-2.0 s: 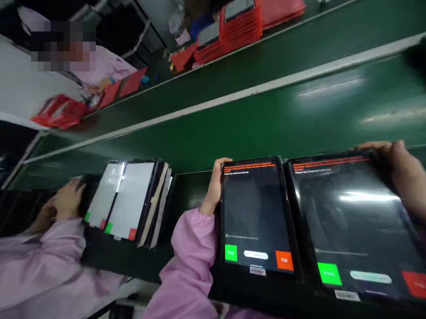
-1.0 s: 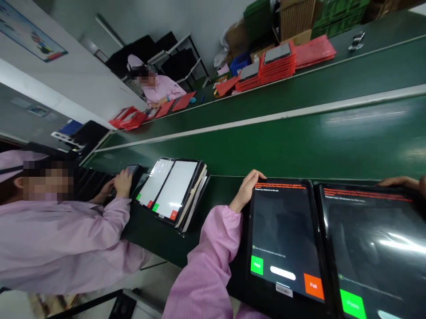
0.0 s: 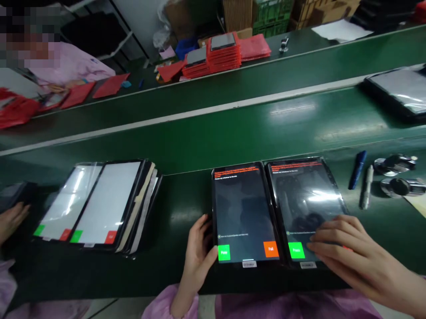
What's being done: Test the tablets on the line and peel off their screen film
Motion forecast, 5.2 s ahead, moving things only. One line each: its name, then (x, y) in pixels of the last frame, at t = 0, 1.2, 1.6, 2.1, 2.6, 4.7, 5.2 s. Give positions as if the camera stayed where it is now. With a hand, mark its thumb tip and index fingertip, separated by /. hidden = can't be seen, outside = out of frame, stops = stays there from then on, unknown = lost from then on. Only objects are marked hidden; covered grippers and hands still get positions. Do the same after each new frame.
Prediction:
black tablet: (243, 214) (243, 214) (243, 214) (243, 214) (240, 215) (245, 215) (237, 197)
left hand: (214, 241)/(203, 217) (224, 187)/(226, 179) (224, 187)/(227, 180) (199, 183)/(201, 177) (212, 171)/(212, 162) (216, 175)/(225, 182) (205, 158)/(214, 166)
right hand: (322, 253)/(304, 246) (285, 176)/(280, 175) (285, 176)/(279, 176) (330, 161)/(323, 153) (325, 162)/(315, 150) unknown

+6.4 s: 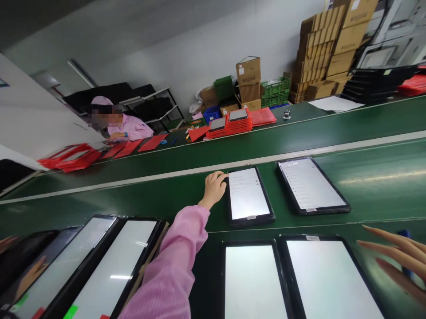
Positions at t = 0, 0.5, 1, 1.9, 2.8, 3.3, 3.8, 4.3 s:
clear screen film: (331, 282) (331, 282) (331, 282) hidden hidden (327, 254) (329, 245) (323, 241)
left hand: (224, 182)/(229, 177) (244, 183)/(249, 177) (252, 224)/(263, 221) unknown
right hand: (380, 265)/(356, 243) (392, 295)/(365, 267) (343, 237)/(331, 230) unknown

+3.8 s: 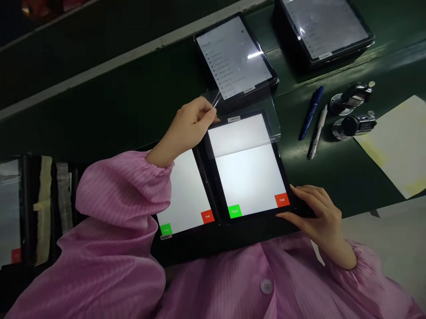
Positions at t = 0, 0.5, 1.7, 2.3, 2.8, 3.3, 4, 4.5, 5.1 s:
clear screen film: (241, 122) (236, 121) (252, 167) (250, 247) (268, 265) (271, 253) (253, 185) (248, 169) (247, 169)
clear screen film: (183, 191) (183, 191) (183, 191) (183, 191) (183, 191) (183, 191) (183, 187) (186, 146) (188, 145)
left hand: (216, 111)/(215, 119) (208, 113)/(209, 121) (236, 245)/(237, 204) (172, 138)/(180, 134) (180, 153)/(185, 144) (160, 241)/(159, 248) (147, 227)/(152, 232) (135, 132)/(134, 139) (135, 132)/(133, 138)
right hand: (277, 208)/(286, 185) (278, 209)/(287, 183) (246, 137)/(256, 155) (290, 244)/(277, 240) (307, 255)/(288, 247) (295, 242)/(286, 238) (279, 193)/(262, 182) (223, 155)/(210, 140) (206, 137)/(218, 124)

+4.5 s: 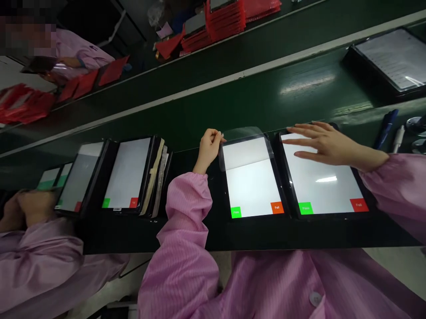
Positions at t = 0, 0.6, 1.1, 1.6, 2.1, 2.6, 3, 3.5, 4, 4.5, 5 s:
clear screen film: (246, 148) (248, 147) (225, 122) (219, 129) (228, 161) (250, 178) (248, 234) (268, 247) (252, 192) (250, 180) (250, 180)
left hand: (220, 131)/(218, 136) (220, 130)/(216, 135) (185, 121)/(183, 124) (178, 128)/(180, 133) unknown
right hand: (295, 154)/(280, 142) (276, 140)/(282, 132) (251, 177)/(246, 171) (278, 132)/(273, 129) (254, 135)/(264, 151) (251, 170)/(260, 176) (307, 267)/(282, 258) (327, 264)/(305, 256) (291, 199)/(275, 194) (320, 217)/(304, 209) (326, 206)/(321, 195)

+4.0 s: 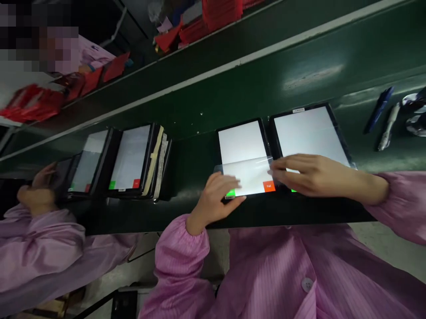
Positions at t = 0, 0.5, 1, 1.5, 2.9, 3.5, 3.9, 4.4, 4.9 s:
clear screen film: (245, 173) (244, 162) (244, 162) (244, 162) (244, 162) (216, 158) (219, 159) (240, 165) (240, 165)
left hand: (241, 190)/(241, 184) (219, 199)/(224, 187) (233, 197)/(224, 176) (234, 194)/(230, 179) (213, 197)/(220, 200) (200, 191)/(200, 199) (202, 194)/(205, 201) (216, 211)/(215, 204) (222, 206)/(224, 194)
right hand: (280, 175)/(265, 172) (306, 189)/(293, 184) (313, 180)/(309, 170) (319, 165)/(306, 152) (308, 83)/(299, 101) (307, 86)/(300, 103) (305, 85)/(298, 102) (322, 144)/(307, 142) (315, 188)/(303, 184)

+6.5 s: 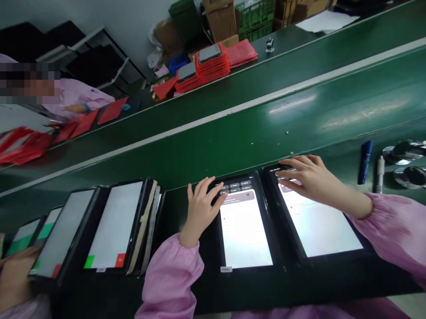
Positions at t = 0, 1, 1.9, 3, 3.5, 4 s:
clear screen film: (244, 222) (244, 222) (245, 219) (248, 226) (226, 230) (205, 234)
left hand: (222, 193)/(223, 185) (225, 197)/(226, 188) (215, 260)/(217, 267) (255, 260)/(252, 263) unknown
right hand: (281, 177)/(276, 176) (262, 176)/(256, 173) (330, 186)/(322, 178) (325, 195)/(311, 187) (329, 198)/(315, 188) unknown

